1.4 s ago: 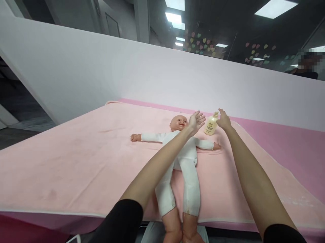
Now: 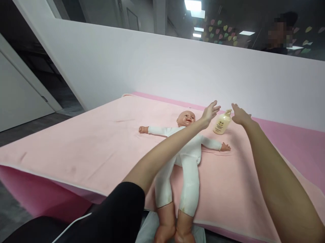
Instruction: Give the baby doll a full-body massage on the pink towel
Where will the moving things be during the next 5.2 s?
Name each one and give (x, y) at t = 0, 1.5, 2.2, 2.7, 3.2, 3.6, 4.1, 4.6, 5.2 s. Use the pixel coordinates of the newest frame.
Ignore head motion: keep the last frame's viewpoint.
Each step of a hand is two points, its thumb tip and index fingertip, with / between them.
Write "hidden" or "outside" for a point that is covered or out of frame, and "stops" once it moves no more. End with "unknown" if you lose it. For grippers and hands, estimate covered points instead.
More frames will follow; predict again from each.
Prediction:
left hand: (215, 102)/(218, 102) (172, 139)/(176, 133) (181, 151)/(187, 142) (186, 147)/(190, 138) (177, 137)/(175, 130) (175, 136)/(176, 131) (175, 137)/(177, 130) (186, 153)/(194, 147) (177, 137)/(179, 131)
right hand: (232, 117)/(230, 104) (177, 151)/(169, 145) (197, 141)/(202, 135) (197, 139)/(198, 134) (179, 148)/(176, 138) (177, 147)/(174, 141) (188, 141)/(194, 135) (195, 141)/(197, 136) (184, 147)/(179, 142)

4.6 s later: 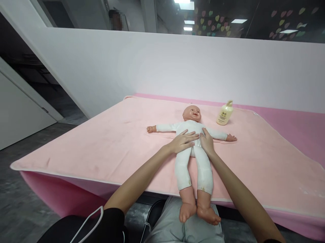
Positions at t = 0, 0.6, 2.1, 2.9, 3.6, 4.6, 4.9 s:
left hand: (195, 143)/(202, 138) (184, 130)/(185, 125) (196, 135)/(197, 127) (181, 131)/(182, 126) (182, 132)/(183, 127) (168, 130)/(168, 127) (188, 131)/(190, 129)
right hand: (201, 133)/(202, 128) (192, 138)/(187, 135) (201, 132)/(199, 127) (187, 139)/(180, 137) (196, 131)/(204, 127) (220, 130)/(215, 129) (198, 133)/(193, 132)

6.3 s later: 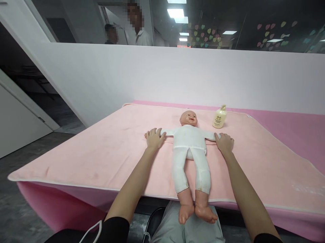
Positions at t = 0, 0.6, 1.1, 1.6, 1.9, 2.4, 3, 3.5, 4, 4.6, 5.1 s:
left hand: (165, 133)/(162, 130) (158, 131)/(155, 128) (169, 134)/(170, 133) (168, 135)/(168, 134) (168, 135)/(168, 133) (168, 128)/(166, 129) (179, 133)/(179, 124) (171, 131)/(170, 127) (178, 135)/(182, 128) (177, 133)/(180, 127) (173, 131)/(172, 124)
right hand: (216, 134)/(219, 137) (229, 133)/(227, 133) (206, 136)/(204, 137) (210, 137)/(208, 135) (210, 136)/(208, 134) (215, 130)/(214, 130) (204, 137)/(199, 129) (208, 132)/(209, 129) (206, 135)/(205, 131) (205, 135)/(203, 128) (210, 133)/(215, 126)

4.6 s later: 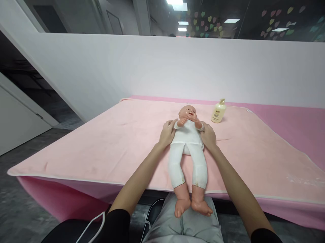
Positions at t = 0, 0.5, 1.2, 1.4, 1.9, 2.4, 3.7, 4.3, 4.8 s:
left hand: (175, 128)/(178, 121) (171, 126)/(169, 119) (171, 128)/(172, 120) (163, 125)/(161, 121) (177, 130)/(184, 125) unknown
right hand: (202, 129)/(201, 123) (208, 127)/(213, 121) (204, 128)/(206, 121) (211, 128)/(211, 125) (202, 131)/(200, 125) (210, 127)/(209, 125) unknown

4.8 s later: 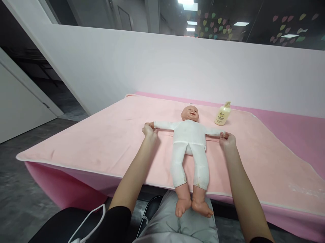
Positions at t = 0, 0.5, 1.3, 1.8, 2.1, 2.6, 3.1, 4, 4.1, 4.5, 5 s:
right hand: (224, 134)/(227, 132) (244, 136)/(249, 136) (207, 136)/(208, 137) (214, 132)/(216, 132) (217, 131)/(219, 131) unknown

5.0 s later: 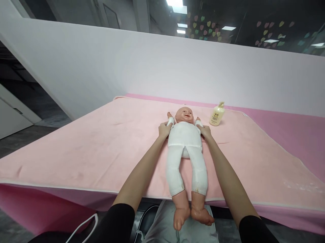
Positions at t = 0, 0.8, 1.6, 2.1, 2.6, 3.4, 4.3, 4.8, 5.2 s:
left hand: (172, 124)/(173, 123) (170, 134)/(169, 129) (168, 128)/(164, 120) (171, 128)/(170, 123) (174, 122)/(173, 124) (170, 129)/(169, 124) (167, 127)/(166, 124) (171, 122)/(170, 126) (170, 124)/(170, 126)
right hand: (196, 125)/(197, 128) (202, 135)/(202, 131) (200, 127)/(200, 128) (200, 129)/(200, 127) (196, 126)/(197, 129) (199, 130)/(198, 127) (200, 131)/(200, 129) (197, 126)/(197, 129) (197, 127)/(197, 128)

